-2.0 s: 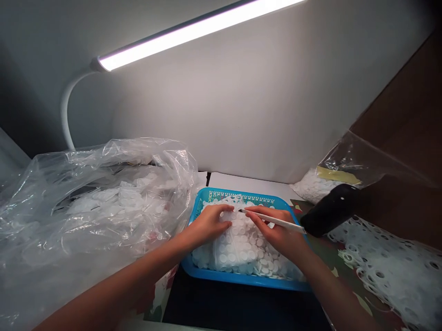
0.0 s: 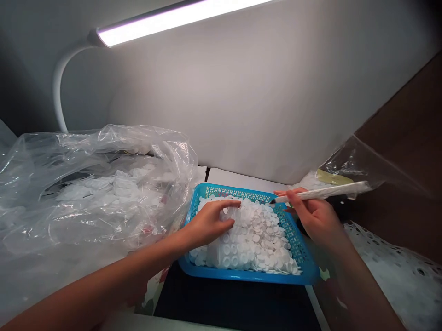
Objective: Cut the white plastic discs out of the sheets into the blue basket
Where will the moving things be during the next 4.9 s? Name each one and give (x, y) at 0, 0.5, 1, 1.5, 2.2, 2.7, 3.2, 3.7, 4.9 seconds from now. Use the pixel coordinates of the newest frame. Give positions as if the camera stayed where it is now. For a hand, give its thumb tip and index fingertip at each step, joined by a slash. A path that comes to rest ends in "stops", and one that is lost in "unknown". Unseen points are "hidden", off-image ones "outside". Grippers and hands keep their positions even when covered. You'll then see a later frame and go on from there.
white craft knife: (320, 193) (278, 212) (265, 218) (279, 235) (301, 202) (281, 215) (271, 222) (262, 233) (297, 222)
left hand: (231, 221)/(244, 206) (233, 220)/(244, 204) (235, 219)/(245, 203) (235, 219)/(244, 200) (233, 222)/(243, 201) (235, 222)/(243, 201) (235, 221)/(243, 200) (234, 225)/(246, 202) (236, 230)/(243, 196)
right hand: (289, 193)/(280, 199) (252, 211)/(243, 214) (245, 215)/(236, 217) (252, 217)/(241, 209) (273, 203)/(265, 204) (253, 211)/(244, 207) (246, 217)/(236, 212) (239, 222)/(230, 217) (268, 207)/(258, 204)

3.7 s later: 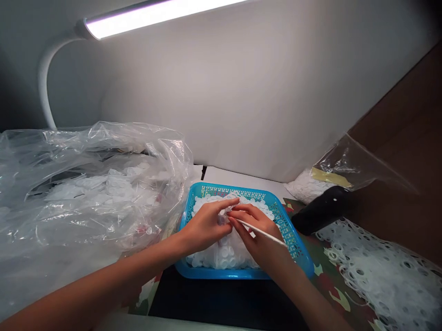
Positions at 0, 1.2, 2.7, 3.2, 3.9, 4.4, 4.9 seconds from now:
white craft knife: (257, 231) (291, 220) (258, 214) (301, 194) (281, 218) (270, 230) (251, 246)
white plastic sheet of discs: (228, 239) (234, 235) (236, 235) (238, 232) (236, 234) (234, 235) (233, 235)
left hand: (230, 223)/(241, 200) (232, 228)/(239, 195) (232, 226)/(240, 193) (232, 226)/(237, 193) (237, 229)/(240, 192) (237, 229)/(239, 193) (230, 233)/(238, 194)
right hand: (235, 220)/(226, 216) (263, 205)/(253, 202) (240, 213)/(235, 218) (274, 195)/(264, 201) (249, 218)/(238, 218) (240, 227)/(230, 224) (233, 231)/(223, 228)

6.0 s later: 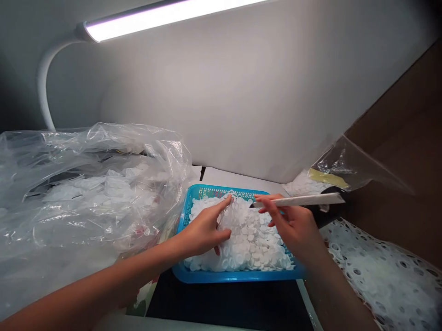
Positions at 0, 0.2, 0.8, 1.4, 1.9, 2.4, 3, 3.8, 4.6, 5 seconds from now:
white craft knife: (297, 201) (277, 211) (252, 226) (289, 220) (260, 208) (259, 222) (272, 253) (294, 204) (252, 220) (266, 216)
right hand: (269, 203)/(258, 204) (249, 214)/(240, 217) (234, 227)/(225, 228) (260, 210)/(250, 207) (246, 213)/(242, 218) (237, 224)/(228, 225) (241, 231)/(228, 226) (265, 209)/(255, 212) (236, 221)/(230, 225) (246, 215)/(237, 219)

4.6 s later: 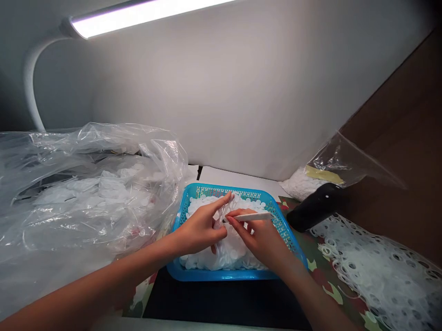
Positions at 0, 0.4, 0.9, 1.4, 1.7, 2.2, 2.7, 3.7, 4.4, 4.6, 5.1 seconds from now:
white craft knife: (248, 218) (261, 214) (325, 182) (259, 207) (253, 210) (246, 218) (282, 196) (257, 198) (257, 202) (255, 204) (252, 204)
right hand: (232, 220)/(226, 223) (241, 214)/(233, 217) (288, 187)/(277, 189) (240, 212)/(233, 215) (237, 214)/(229, 219) (234, 218)/(227, 222) (264, 201)/(258, 206) (248, 205)/(248, 213) (239, 208)/(231, 210) (238, 211)/(232, 214) (238, 211)/(235, 216)

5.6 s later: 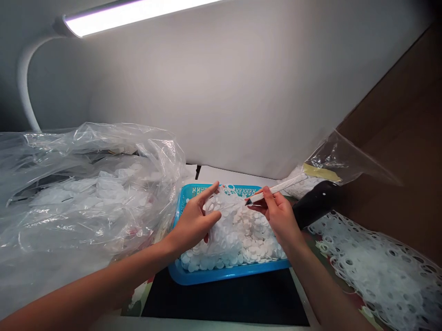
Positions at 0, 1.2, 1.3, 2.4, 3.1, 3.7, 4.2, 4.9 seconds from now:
white craft knife: (276, 189) (280, 197) (288, 196) (264, 205) (272, 218) (278, 253) (331, 257) outside
white plastic sheet of discs: (224, 223) (216, 218) (215, 216) (217, 227) (232, 233) (237, 262) (258, 273) (251, 269)
blue plastic basket: (233, 234) (233, 234) (233, 234) (233, 234) (233, 235) (240, 263) (252, 279) (252, 279)
left hand: (217, 214)/(219, 182) (217, 203)/(224, 170) (213, 195)/(219, 161) (221, 216)/(237, 169) (226, 207)/(233, 189) (233, 250)/(243, 245) (237, 252)/(266, 247) (252, 262)/(257, 233)
right hand: (265, 186)/(258, 194) (269, 206)/(265, 219) (277, 207)/(271, 220) (258, 203)/(243, 214) (265, 212)/(258, 221) (270, 245)/(259, 261) (326, 248)/(303, 253) (284, 298)/(279, 279)

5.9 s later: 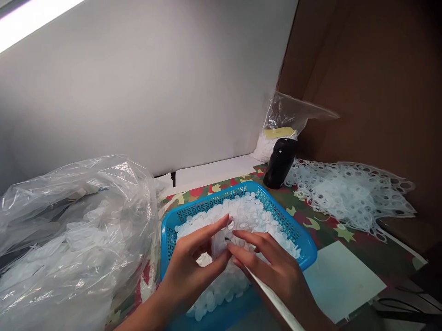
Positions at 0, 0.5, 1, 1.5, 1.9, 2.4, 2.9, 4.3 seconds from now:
white craft knife: (265, 289) (277, 286) (294, 275) (283, 284) (357, 235) (293, 266) (275, 277) (345, 243)
left hand: (232, 251)/(231, 217) (229, 250)/(228, 215) (229, 250)/(227, 213) (231, 252)/(230, 215) (225, 246)/(222, 210) (226, 245)/(223, 210) (227, 249)/(226, 212) (230, 261)/(229, 216)
right hand: (242, 257)/(228, 248) (255, 256)/(239, 247) (266, 249)/(254, 233) (258, 257)/(240, 250) (324, 228)/(306, 220) (248, 250)/(235, 238) (237, 252)/(224, 243) (291, 219)/(278, 204)

